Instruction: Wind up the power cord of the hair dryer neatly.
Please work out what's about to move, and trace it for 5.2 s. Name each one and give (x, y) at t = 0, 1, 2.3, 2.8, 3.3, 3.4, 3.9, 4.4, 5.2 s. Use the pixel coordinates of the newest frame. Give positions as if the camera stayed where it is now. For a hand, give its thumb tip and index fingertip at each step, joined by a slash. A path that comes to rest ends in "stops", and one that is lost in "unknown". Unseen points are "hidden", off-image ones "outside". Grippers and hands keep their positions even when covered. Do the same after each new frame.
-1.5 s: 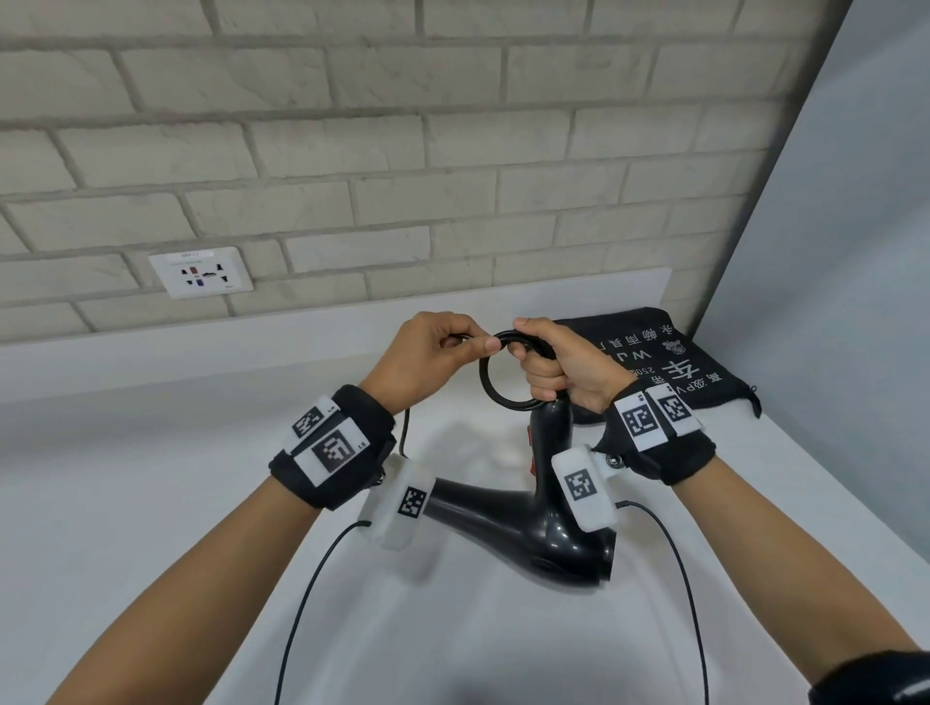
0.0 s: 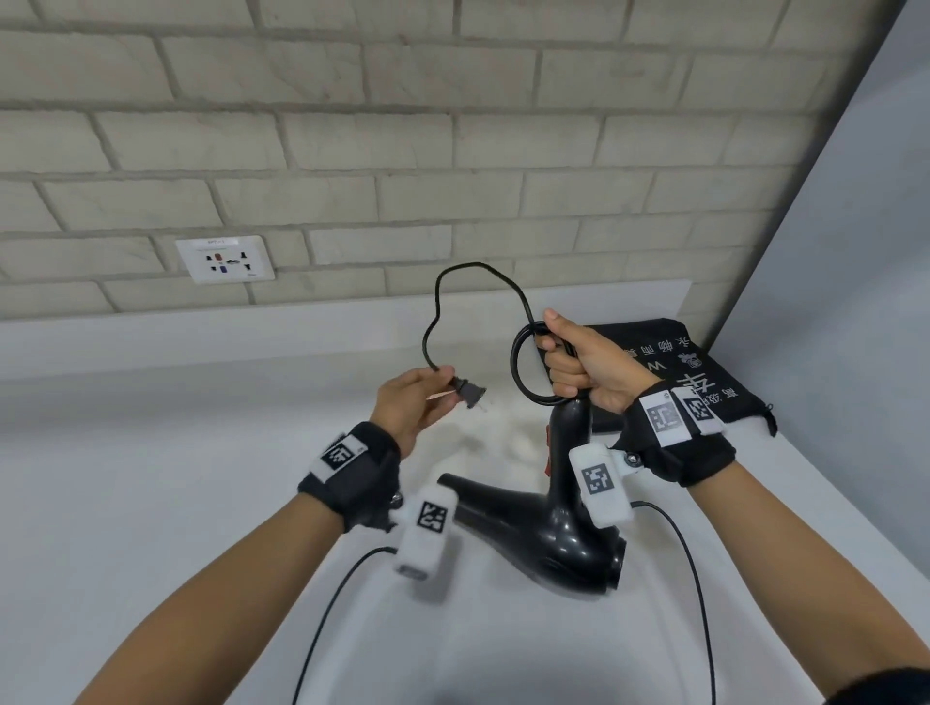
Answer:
black hair dryer: (555, 526) (557, 525) (561, 524) (550, 524) (544, 525) (541, 526) (549, 526) (545, 526) (529, 524)
black power cord with plug: (520, 342) (533, 350) (551, 358) (550, 358) (540, 360) (535, 360) (523, 358) (516, 351) (507, 358)
left hand: (451, 373)/(454, 374) (539, 357)/(544, 377) (553, 379)/(521, 347) (484, 374)/(491, 379) (494, 370)/(486, 380) (489, 368)/(488, 378) (518, 370)/(528, 378) (496, 348)/(515, 357) (516, 391)/(510, 397)
right hand: (543, 306)/(550, 345) (540, 305)/(545, 348) (571, 305)/(572, 344) (566, 308)/(567, 343) (551, 309)/(553, 345) (546, 309)/(549, 346) (534, 306)/(537, 348) (514, 327)/(528, 341) (510, 334)/(535, 340)

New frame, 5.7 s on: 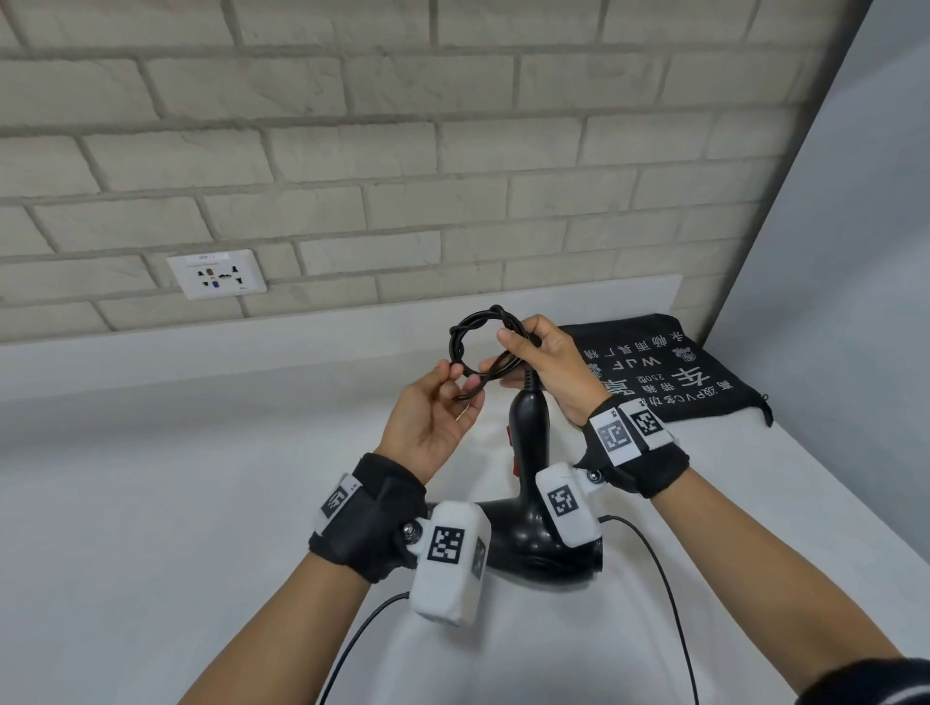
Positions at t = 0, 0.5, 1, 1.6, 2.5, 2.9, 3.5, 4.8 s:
black power cord with plug: (484, 345) (485, 336) (503, 334) (487, 336) (477, 337) (483, 349) (497, 370) (494, 379)
left hand: (449, 362)/(461, 370) (403, 348)/(411, 354) (451, 386)/(464, 402) (473, 380)/(489, 377) (477, 352)/(501, 336) (489, 364)/(505, 359) (502, 382)/(490, 342) (462, 346)/(472, 360)
right hand: (497, 329)/(511, 337) (512, 329)/(515, 335) (527, 327)/(529, 338) (513, 331)/(515, 342) (499, 332)/(485, 346) (509, 325)/(498, 346) (506, 320)/(521, 361) (506, 327)/(493, 366)

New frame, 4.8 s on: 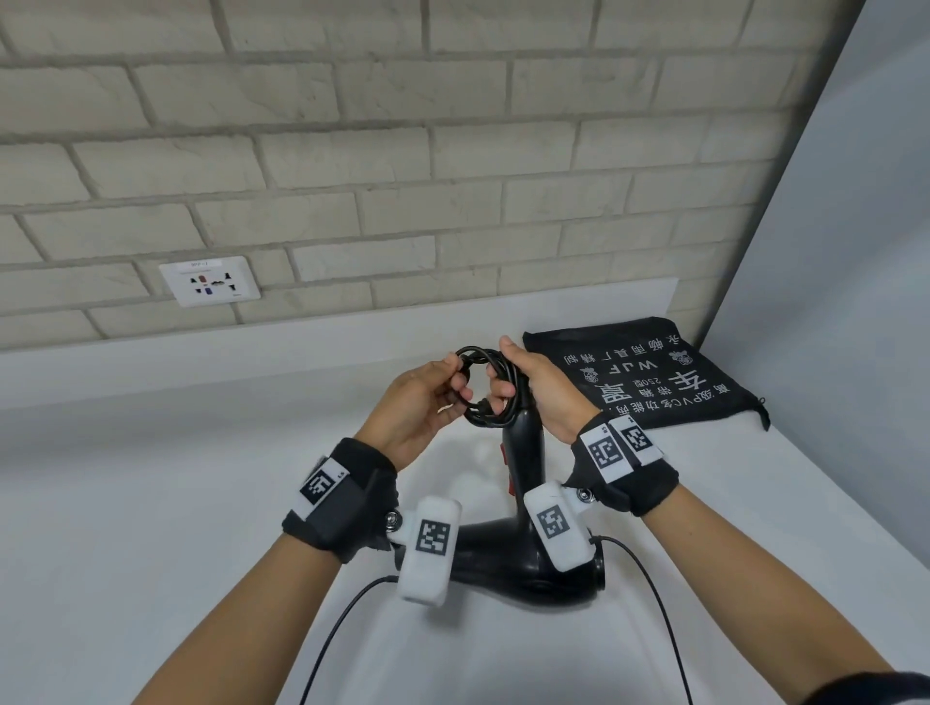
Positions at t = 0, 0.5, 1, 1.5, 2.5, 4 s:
left hand: (456, 353)/(466, 368) (464, 350)/(473, 355) (491, 387)/(487, 392) (468, 357)/(473, 362) (495, 348)/(484, 341) (461, 340)/(470, 341)
right hand: (500, 334)/(487, 373) (506, 335)/(499, 376) (519, 332)/(512, 373) (521, 332)/(509, 377) (501, 335)/(502, 377) (524, 329)/(523, 380)

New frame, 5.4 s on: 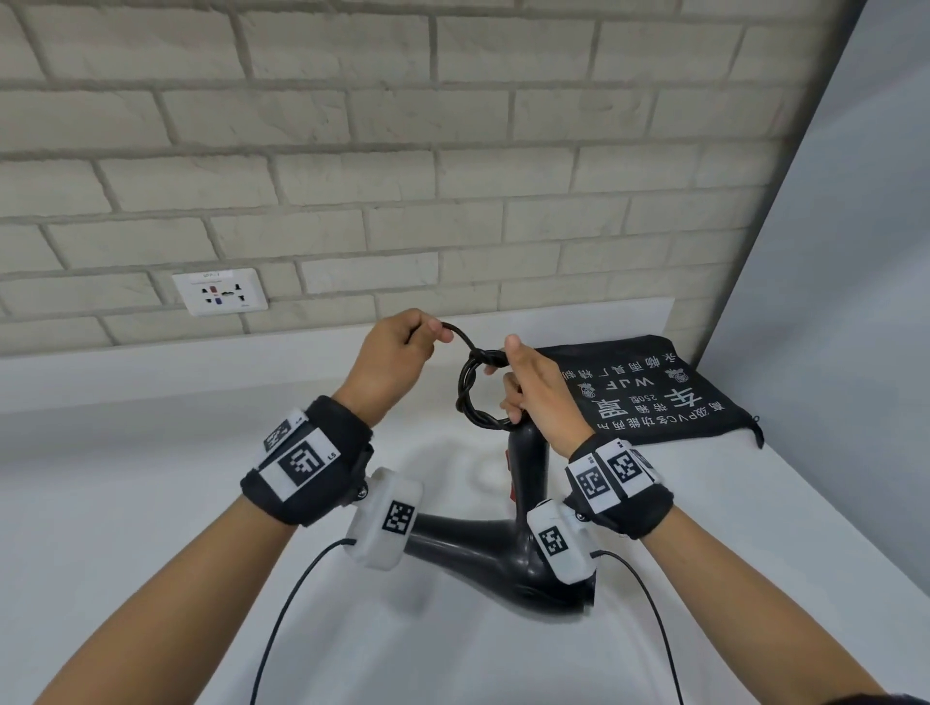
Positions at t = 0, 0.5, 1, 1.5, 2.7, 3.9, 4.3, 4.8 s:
black hair dryer: (517, 549) (522, 552) (522, 549) (521, 549) (526, 546) (536, 543) (407, 480) (311, 518)
black power cord with plug: (487, 385) (495, 385) (499, 377) (491, 372) (503, 378) (526, 367) (523, 428) (454, 506)
left hand: (433, 316)/(452, 336) (456, 324)/(473, 347) (464, 359)/(464, 345) (465, 340)/(464, 335) (473, 389)/(491, 371) (573, 501)/(540, 452) (446, 484)/(457, 461) (400, 533)/(380, 495)
right hand: (507, 337)/(487, 373) (499, 334)/(499, 374) (513, 328)/(508, 366) (511, 326)/(506, 366) (481, 338)/(480, 345) (513, 338)/(514, 338) (517, 403)/(515, 397) (462, 493)/(466, 490)

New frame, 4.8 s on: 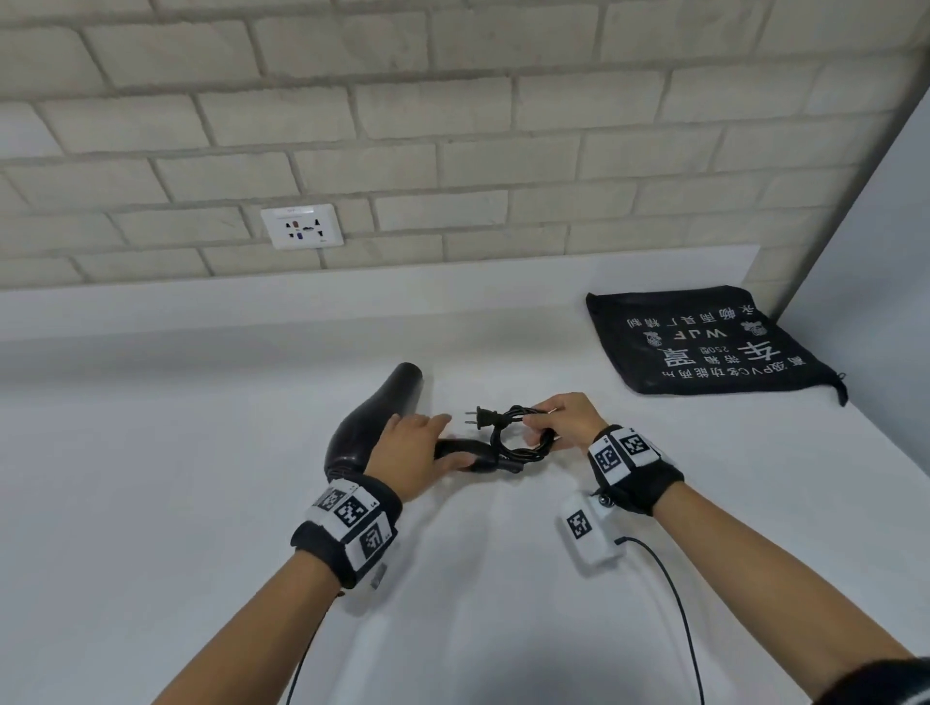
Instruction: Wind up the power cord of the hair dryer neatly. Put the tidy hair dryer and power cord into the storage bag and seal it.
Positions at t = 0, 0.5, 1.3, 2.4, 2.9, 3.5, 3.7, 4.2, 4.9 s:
black hair dryer: (385, 436) (361, 437) (403, 420) stops
black power cord with plug: (519, 433) (492, 452) (497, 443) stops
black storage bag with white lettering: (706, 342) (706, 342) (706, 342) (725, 346) (717, 385) (694, 397) (688, 395) (710, 404) (700, 413)
left hand: (468, 452)/(449, 419) (452, 471)/(429, 438) (614, 443)/(596, 434) (687, 403)/(671, 388) (814, 464)/(805, 434) (723, 472)/(729, 457) (720, 476)/(725, 464) (559, 373)/(549, 377) (588, 441)/(587, 439)
right hand: (525, 423)/(530, 420) (500, 435)/(506, 435) (648, 417)/(650, 421) (831, 416)/(817, 398) (816, 458)/(793, 439) (750, 483)/(739, 469) (737, 483)/(742, 474) (840, 505)/(852, 509) (814, 507)/(809, 505)

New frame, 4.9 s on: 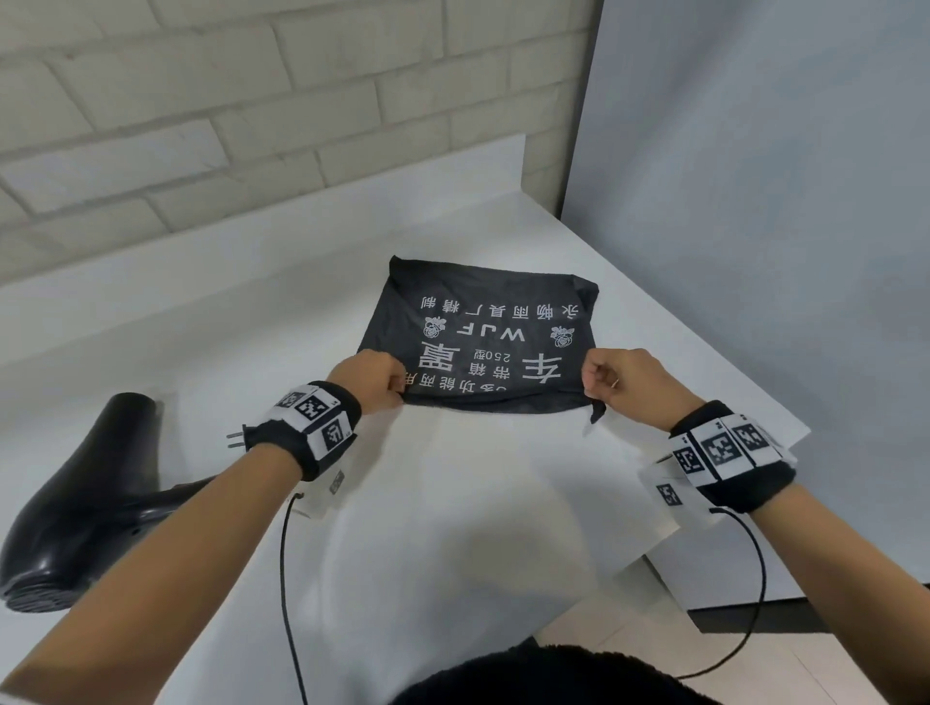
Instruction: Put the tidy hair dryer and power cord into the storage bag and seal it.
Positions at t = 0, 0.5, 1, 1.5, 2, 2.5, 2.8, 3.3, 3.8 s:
black hair dryer: (94, 501) (94, 501) (94, 501) (94, 501) (94, 501) (18, 511) (29, 519) (238, 485) (282, 495)
black power cord with plug: (244, 436) (244, 436) (244, 436) (244, 436) (244, 436) (244, 436) (244, 436) (430, 399) (434, 406)
black storage bag with white lettering: (484, 336) (489, 345) (486, 358) (484, 338) (446, 369) (430, 400) (437, 400) (458, 387) (470, 376)
left hand: (398, 396)/(398, 394) (395, 398)/(407, 394) (375, 377)/(402, 362) (377, 377)/(373, 338) (234, 508)/(270, 423) (234, 517)/(276, 462) (257, 515)/(284, 477) (411, 436)/(414, 407) (276, 414)/(307, 386)
right hand: (597, 388)/(588, 392) (590, 391)/(571, 376) (607, 395)/(552, 373) (541, 420)/(521, 341) (502, 453)/(489, 360) (484, 491)/(480, 395) (488, 489)/(479, 394) (490, 485)/(474, 393) (496, 476)/(478, 387)

